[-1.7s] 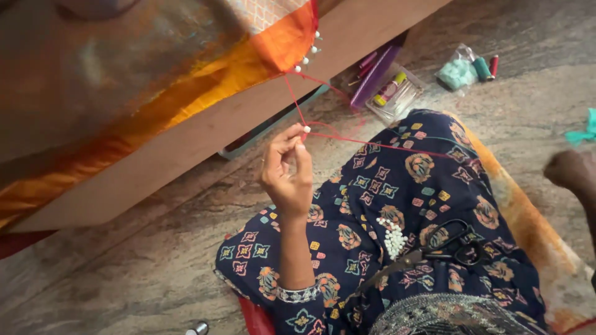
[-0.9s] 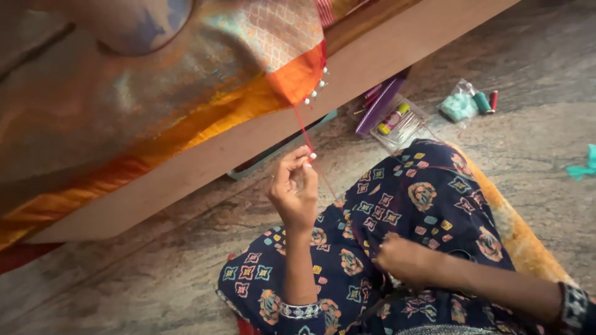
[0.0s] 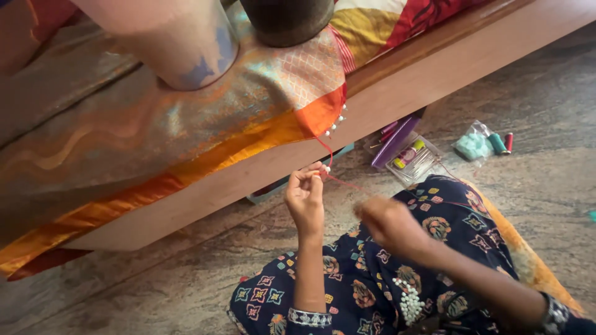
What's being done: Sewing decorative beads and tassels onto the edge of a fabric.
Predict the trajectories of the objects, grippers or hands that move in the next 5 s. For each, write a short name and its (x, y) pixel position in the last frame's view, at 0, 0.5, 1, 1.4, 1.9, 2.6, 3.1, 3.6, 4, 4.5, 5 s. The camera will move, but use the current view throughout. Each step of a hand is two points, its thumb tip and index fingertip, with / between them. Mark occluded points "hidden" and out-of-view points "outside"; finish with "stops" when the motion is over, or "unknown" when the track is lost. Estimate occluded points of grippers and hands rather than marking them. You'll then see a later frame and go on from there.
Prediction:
needle with red thread: (343, 182) (332, 205) (327, 156) (325, 157) (320, 143) (329, 136) (325, 151) (320, 156) (321, 156) (322, 147) (330, 146)
white bead: (327, 169) (310, 142) (321, 140) stops
left hand: (316, 175)/(316, 175) (311, 154)/(315, 154) (324, 155)/(334, 155) (308, 151)/(318, 158) (308, 131)/(320, 138) (326, 137)/(327, 136) (317, 156)/(316, 150) (316, 159)/(316, 162) (316, 159)/(317, 162) (309, 144)/(332, 144) (327, 151)/(326, 145)
right hand: (367, 217)/(360, 213) (361, 245)/(351, 236) (336, 149)/(329, 140) (337, 148)/(338, 141) (332, 160)/(320, 147) (336, 136)/(334, 122) (335, 151)/(333, 147) (340, 146)/(334, 148) (340, 145)/(335, 149) (342, 154)/(334, 147) (338, 147)/(337, 143)

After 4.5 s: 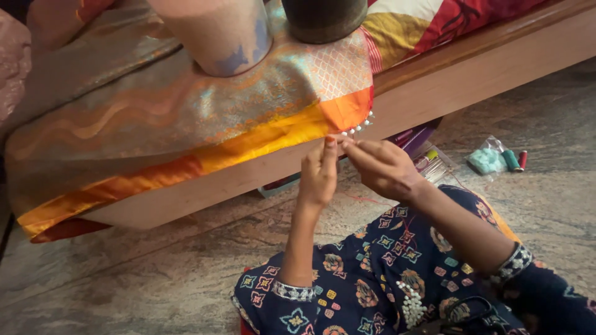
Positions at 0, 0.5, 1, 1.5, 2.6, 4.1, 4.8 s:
black-handled scissors: hidden hidden hidden hidden (433, 323) (412, 156) (443, 194)
needle with red thread: (340, 141) (347, 142) (352, 143) (344, 154) (341, 166) (353, 155) (349, 155)
left hand: (329, 137)/(349, 140) (344, 147)/(344, 141) (342, 140)/(343, 138) (335, 159)/(333, 157) (333, 139)/(330, 136) (324, 142)/(325, 140) (313, 147)/(313, 146)
right hand: (358, 150)/(352, 143) (354, 144)/(354, 140) (361, 143)/(362, 138) (351, 152)/(351, 150) (352, 187)/(357, 178) (426, 193)/(442, 175) (430, 224)/(434, 207)

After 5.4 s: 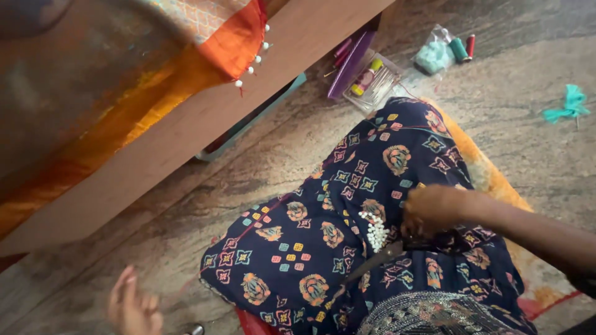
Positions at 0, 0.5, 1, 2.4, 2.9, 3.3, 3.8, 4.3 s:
needle with red thread: hidden hidden (316, 179) (360, 144) (340, 179) (332, 172) (324, 191) (341, 193)
right hand: (423, 234)/(415, 225) (419, 171)/(406, 171) (437, 106)/(432, 100) (399, 101)/(399, 101) (348, 163)/(351, 174) (363, 123)/(362, 136) (359, 147)/(345, 164) (410, 98)/(403, 102)

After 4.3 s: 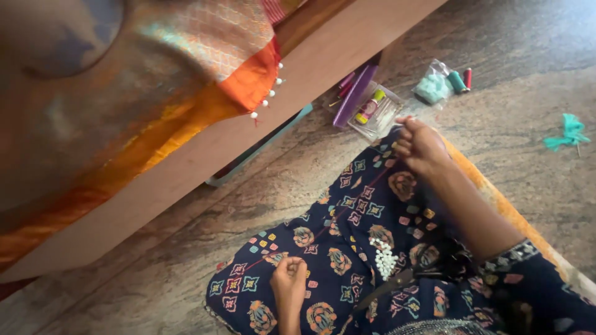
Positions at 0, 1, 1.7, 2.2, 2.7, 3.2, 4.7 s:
needle with red thread: (343, 212) (291, 200) (290, 203) (290, 205) (290, 206) (296, 203) (270, 156)
white bead: hidden (283, 198) (282, 200) (282, 202) (284, 203) (292, 201) (259, 157)
left hand: (302, 261)/(300, 261) (282, 204)/(281, 198) (281, 205)/(282, 199) (281, 206)/(283, 201) (282, 207)/(283, 202) (291, 206)/(291, 201) (247, 137)/(251, 137)
right hand: (406, 118)/(400, 122) (301, 204)/(298, 198) (299, 204)/(296, 200) (300, 206)/(296, 204) (300, 207)/(298, 205) (301, 205)/(301, 202) (287, 142)/(280, 135)

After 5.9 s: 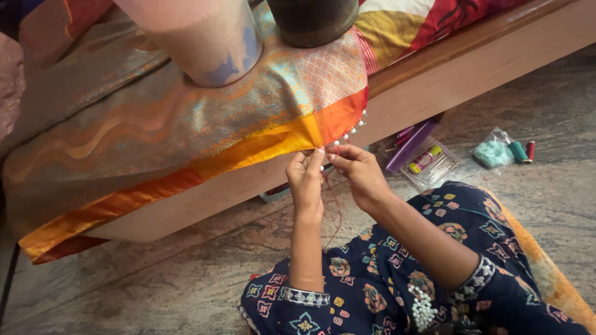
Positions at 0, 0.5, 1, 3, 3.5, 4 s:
needle with red thread: (331, 181) (332, 183) (326, 176) (412, 180) (415, 192) (399, 180)
white bead: (321, 168) (323, 167) hidden (316, 130) (308, 128) (304, 140)
left hand: (319, 147)/(322, 148) (320, 147)/(323, 149) (318, 146)/(320, 145) (315, 139)/(319, 132) (305, 136)/(310, 129) (303, 153)/(303, 146)
right hand: (331, 157)/(329, 152) (331, 155)/(330, 149) (334, 149)/(346, 144) unknown

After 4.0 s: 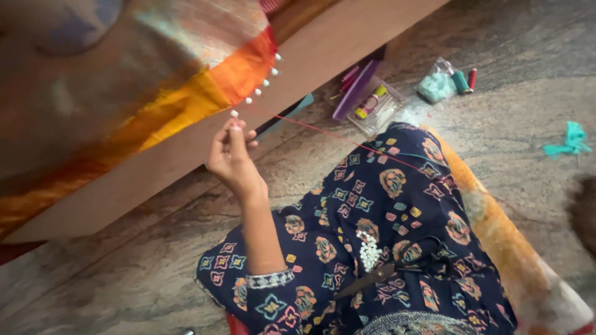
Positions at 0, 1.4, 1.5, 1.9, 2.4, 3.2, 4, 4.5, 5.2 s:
needle with red thread: (349, 141) (263, 156) (264, 159) (314, 164) (333, 173) (330, 190) (272, 132) (267, 129) (266, 124)
white bead: (234, 114) (265, 176) (265, 169) (282, 168) (282, 159) (263, 120) stops
left hand: (236, 128)/(235, 121) (269, 182)/(263, 179) (269, 182)/(266, 178) (275, 173)/(274, 168) (275, 167)/(274, 162) (268, 122)/(269, 119) (252, 137)/(263, 142) (255, 127)/(262, 128) (260, 123)/(264, 124)
right hand: (551, 194)/(550, 182) (279, 167)/(272, 163) (280, 180)/(273, 175) (434, 181)/(422, 171) (439, 152)/(432, 147) (388, 233)/(390, 228) (284, 131)/(285, 122) (280, 135)/(275, 129) (279, 126)/(272, 122)

